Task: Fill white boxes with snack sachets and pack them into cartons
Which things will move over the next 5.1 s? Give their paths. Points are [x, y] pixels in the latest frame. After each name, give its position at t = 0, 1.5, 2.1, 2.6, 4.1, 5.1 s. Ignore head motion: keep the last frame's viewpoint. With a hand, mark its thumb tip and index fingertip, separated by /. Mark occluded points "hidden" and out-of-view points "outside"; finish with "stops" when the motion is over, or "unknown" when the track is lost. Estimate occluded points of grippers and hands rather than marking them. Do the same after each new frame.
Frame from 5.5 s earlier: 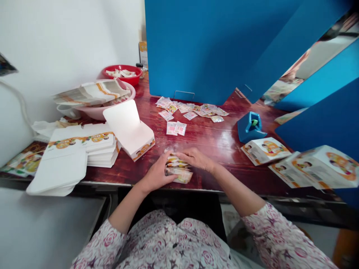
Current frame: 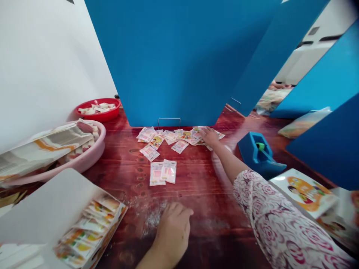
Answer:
stack of snack sachets: hidden [175, 267] outside outside outside outside
left hand: [183, 217]/[195, 215] [170, 264]/[174, 251] outside outside outside outside

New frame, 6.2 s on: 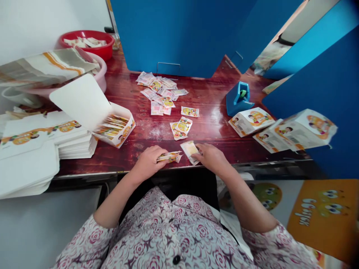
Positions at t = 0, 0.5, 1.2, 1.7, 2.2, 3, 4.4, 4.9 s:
stack of snack sachets: [169, 157] [169, 158] [170, 155] [170, 153] [168, 152] [166, 148] stops
yellow snack sachet: [190, 111] [190, 111] [190, 111] [190, 111] [190, 111] [170, 122] hidden hidden
left hand: [167, 159]/[168, 156] [165, 159]/[169, 157] [165, 159]/[170, 153] [165, 158]/[169, 144] [164, 156]/[167, 146] [162, 153]/[165, 144] [164, 154]/[164, 144] [165, 154]/[163, 142]
right hand: [194, 154]/[195, 149] [169, 147]/[170, 153] [184, 125]/[179, 124] [178, 132]/[179, 129] [169, 144]/[164, 149] [178, 122]/[176, 122] [159, 113]/[162, 120] [169, 105]/[165, 104]

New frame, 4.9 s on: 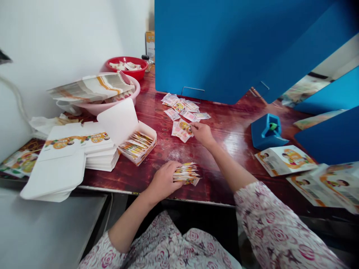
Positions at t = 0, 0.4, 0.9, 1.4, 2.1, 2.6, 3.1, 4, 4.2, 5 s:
pink snack sachet: [185, 134] [187, 134] [187, 142] hidden hidden hidden hidden hidden hidden hidden
pink snack sachet: [177, 129] [177, 129] [177, 129] [177, 129] [183, 152] hidden hidden hidden hidden hidden
pink snack sachet: [192, 117] [192, 117] [192, 117] [192, 117] [192, 117] [192, 117] [192, 117] [188, 118] [188, 121] [189, 132]
left hand: [183, 181]/[183, 167] [182, 181]/[185, 167] [184, 181]/[184, 167] [182, 180]/[183, 161] [182, 179]/[183, 163] [182, 181]/[182, 162] [182, 181]/[180, 158] [184, 182]/[181, 156] [184, 182]/[181, 157] [185, 182]/[178, 154]
right hand: [191, 128]/[187, 126] [186, 141]/[179, 139] [182, 142]/[185, 142] [177, 144]/[176, 150] [181, 150]/[182, 153] [201, 122]/[196, 114] [203, 124]/[201, 125] [184, 117]/[186, 119] [183, 117]/[189, 114] [187, 160]/[180, 160]

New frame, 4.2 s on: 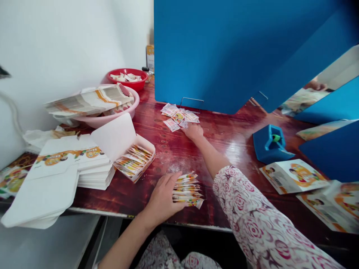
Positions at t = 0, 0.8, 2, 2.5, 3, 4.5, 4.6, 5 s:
white snack box with lid: [134, 158] [134, 158] [145, 160] [161, 174] hidden [173, 178] stops
stack of snack sachets: [134, 161] [134, 161] [144, 162] hidden hidden hidden hidden hidden
stack of snack sachets: [187, 190] [185, 188] [189, 170] [157, 158] [162, 163] [174, 175] stops
pink snack sachet: [188, 132] [189, 143] stops
left hand: [184, 202]/[181, 173] [185, 202]/[178, 170] [131, 151]/[134, 144] [145, 158]/[150, 151] unknown
right hand: [182, 127]/[188, 124] [187, 178]/[179, 177] [177, 179]/[175, 157] [157, 166]/[161, 150] [159, 160]/[154, 155] [198, 158]/[193, 148] unknown

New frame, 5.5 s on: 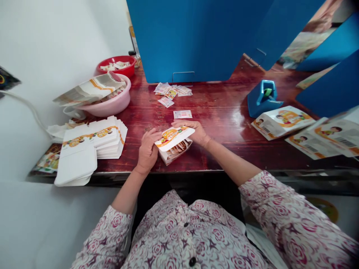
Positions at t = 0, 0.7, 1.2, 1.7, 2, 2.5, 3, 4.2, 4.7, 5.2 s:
white snack box with lid: [174, 143] [176, 144] [169, 139] [167, 139] [167, 138] [168, 138] [168, 139] [172, 128] stops
left hand: [157, 141]/[163, 137] [173, 158]/[176, 142] [162, 153]/[170, 142] [170, 153]/[170, 136] [168, 150]/[170, 138] [158, 150]/[164, 138] [157, 151]/[160, 150] [179, 137]/[182, 134] stops
right hand: [176, 132]/[175, 129] [191, 148]/[182, 140] [183, 149]/[175, 145] [175, 152]/[166, 136] [175, 148]/[167, 136] [182, 141]/[179, 139] [183, 143]/[178, 143] [262, 91]/[256, 87] unknown

